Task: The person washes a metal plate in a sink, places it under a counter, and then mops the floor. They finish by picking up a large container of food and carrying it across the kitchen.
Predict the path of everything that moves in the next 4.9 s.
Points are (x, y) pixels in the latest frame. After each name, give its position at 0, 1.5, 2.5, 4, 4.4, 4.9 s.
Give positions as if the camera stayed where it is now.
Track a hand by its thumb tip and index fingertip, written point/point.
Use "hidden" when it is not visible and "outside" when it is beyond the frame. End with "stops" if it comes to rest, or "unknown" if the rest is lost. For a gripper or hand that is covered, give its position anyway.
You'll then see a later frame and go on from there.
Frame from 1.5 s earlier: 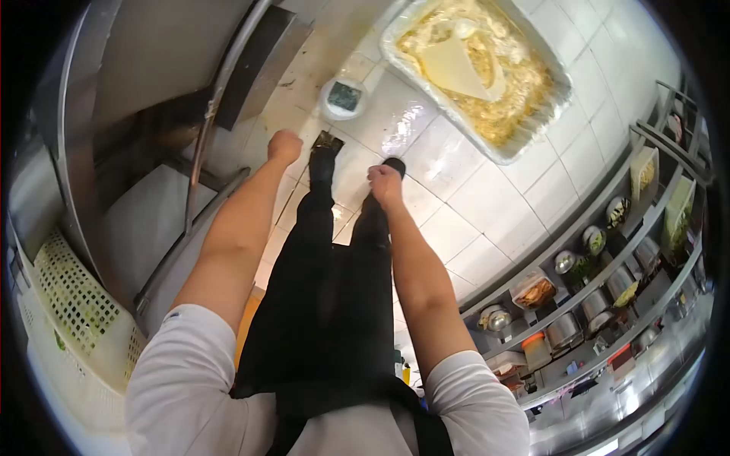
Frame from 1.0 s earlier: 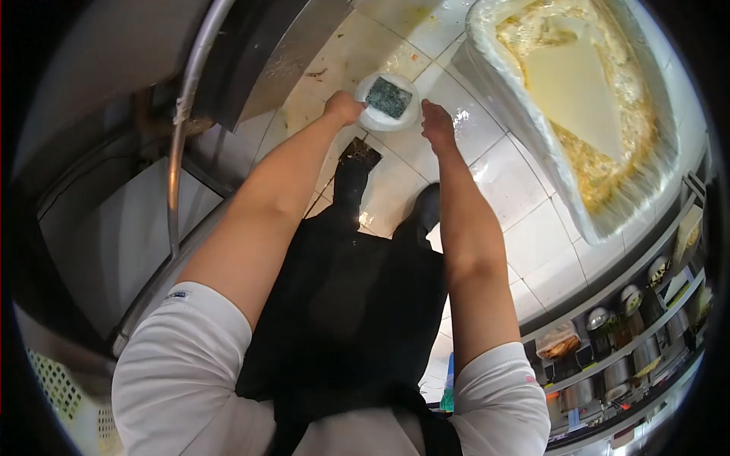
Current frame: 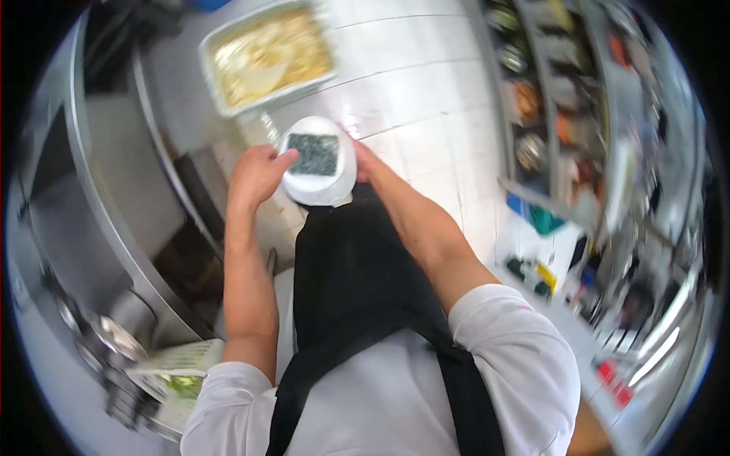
white plastic tub with green scouring pad: (316, 161) (567, 309) (584, 314) (607, 306) (608, 309) (604, 315)
left hand: (291, 158)/(276, 168) (571, 290)/(565, 279) (590, 301)/(584, 297) (609, 295)/(606, 294) (609, 299)/(606, 298) (602, 310)/(599, 309)
right hand: (336, 128)/(312, 142) (561, 303)/(562, 291) (573, 312)/(575, 304) (598, 306)/(600, 298) (599, 310)/(601, 303) (596, 319)/(597, 313)

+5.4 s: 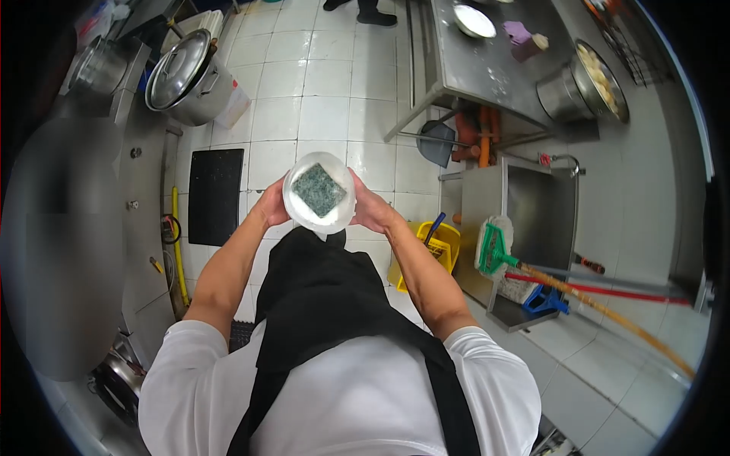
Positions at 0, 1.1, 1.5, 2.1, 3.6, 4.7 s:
white plastic tub with green scouring pad: (319, 193) (357, 137) (377, 125) (396, 116) stops
mop with wooden handle and green head: (576, 293) (576, 293) (576, 293) (576, 293) (576, 293) (607, 309)
left hand: (289, 171)/(312, 175) (347, 113)/(344, 123) (319, 107)/(316, 116) (274, 110)/(272, 114) outside (406, 160)/(411, 151)
right hand: (356, 183)/(346, 173) (368, 143)/(365, 141) (377, 128)/(379, 130) (391, 184)/(390, 191) (383, 366)/(384, 366) (622, 304)/(614, 299)

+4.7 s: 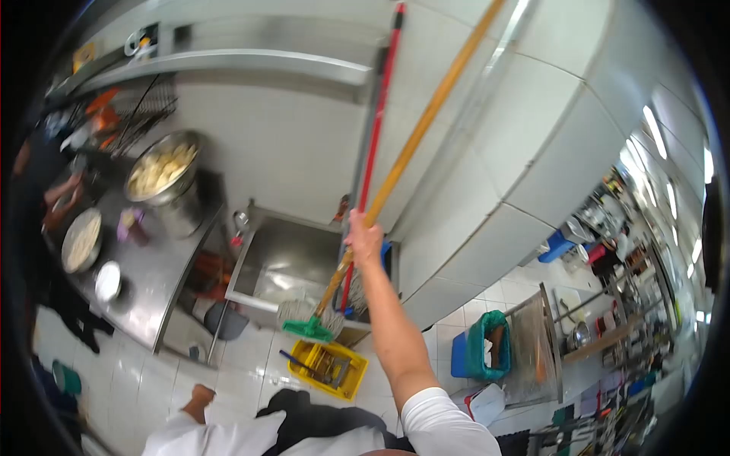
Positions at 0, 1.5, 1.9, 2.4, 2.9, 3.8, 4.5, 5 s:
mop with wooden handle and green head: (370, 219) (545, 363) (553, 389) (496, 405) (425, 405) (456, 395) (421, 314) (383, 277)
pale yellow cloth: hidden hidden (298, 299) (298, 299) (298, 299) (287, 246) (258, 260) (235, 208)
left hand: (217, 389)/(211, 381) (310, 387)/(300, 388) (302, 382)/(292, 382) (286, 307)/(281, 304) (271, 294)/(271, 291) (257, 177)/(252, 175) (229, 170)/(225, 168) (221, 73)/(214, 72)
right hand: (355, 212)/(352, 219) (637, 364)/(623, 369) (626, 376)/(611, 380) (546, 397)/(533, 403) (498, 408)/(486, 408) (514, 382)/(497, 384) (401, 314)/(398, 320) (359, 307)/(363, 310)

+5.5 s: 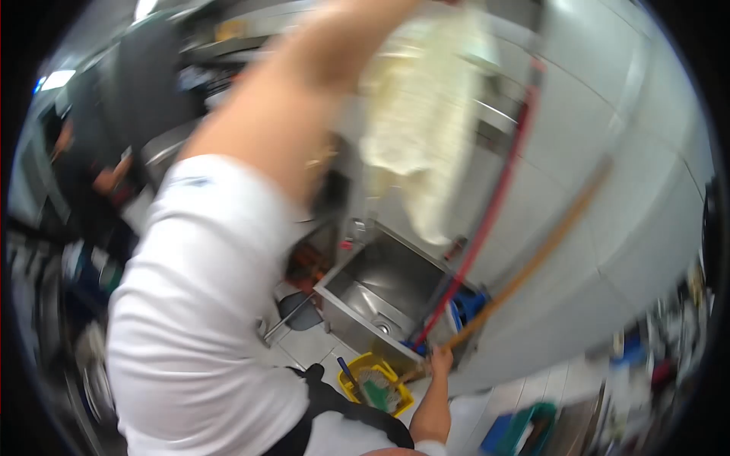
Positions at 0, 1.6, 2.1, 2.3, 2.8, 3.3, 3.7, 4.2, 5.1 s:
mop with wooden handle and green head: (479, 318) (478, 320) (469, 344) (464, 357) (445, 397) outside outside outside (636, 368)
pale yellow cloth: (424, 114) (479, 118) hidden hidden hidden hidden hidden hidden hidden
left hand: (455, 3)/outside (481, 88)/(474, 79) unknown

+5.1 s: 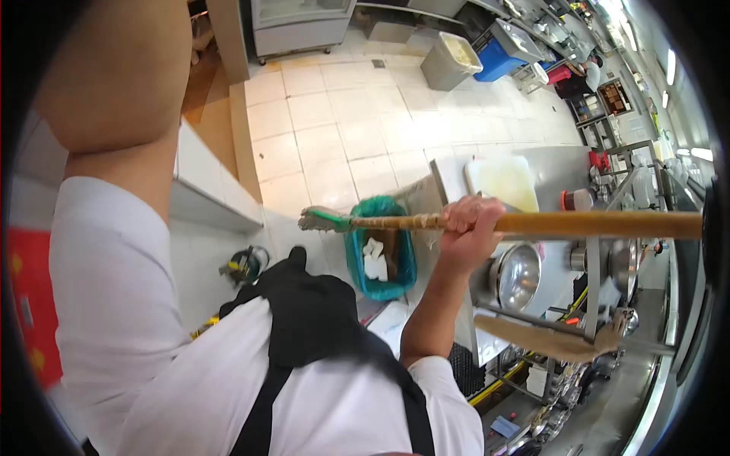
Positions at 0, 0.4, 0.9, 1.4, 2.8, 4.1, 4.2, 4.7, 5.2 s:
mop with wooden handle and green head: (433, 221) (463, 108) (461, 28) (457, 22) outside (452, 9) (455, 4) outside outside
left hand: (188, 70)/(194, 60) outside outside (451, 39)/(449, 39) (448, 16)/(446, 14) (432, 23)/(433, 23) (436, 20)/(436, 20) (458, 1)/(460, 1) (454, 6)/(456, 5)
right hand: (504, 208)/(478, 220) (496, 108)/(484, 122) (482, 22)/(474, 33) (470, 4)/(469, 10) (558, 6)/(558, 9) (504, 8)/(498, 6) outside outside outside

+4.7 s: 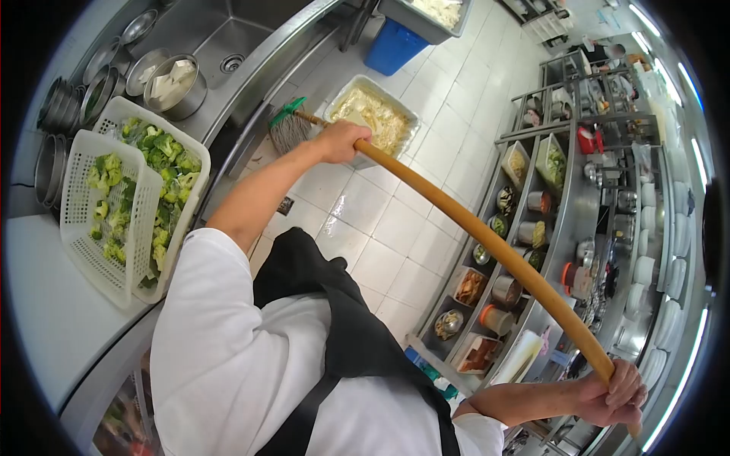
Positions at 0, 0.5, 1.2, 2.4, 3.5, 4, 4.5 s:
mop with wooden handle and green head: (399, 170) (373, 170) (351, 196) (381, 226) (422, 305) (405, 326) (424, 327)
left hand: (358, 145)/(363, 143) (350, 143)/(352, 139) (377, 184)/(355, 185) (366, 212)/(364, 208) (426, 261)/(408, 263) (394, 302)/(387, 300) (414, 292)/(405, 290)
right hand: (636, 413)/(629, 406) (529, 345)/(490, 285) (471, 383)/(444, 334) (507, 288)/(486, 293) (538, 422)/(525, 410) (517, 394)/(500, 389) (522, 411)/(504, 405)

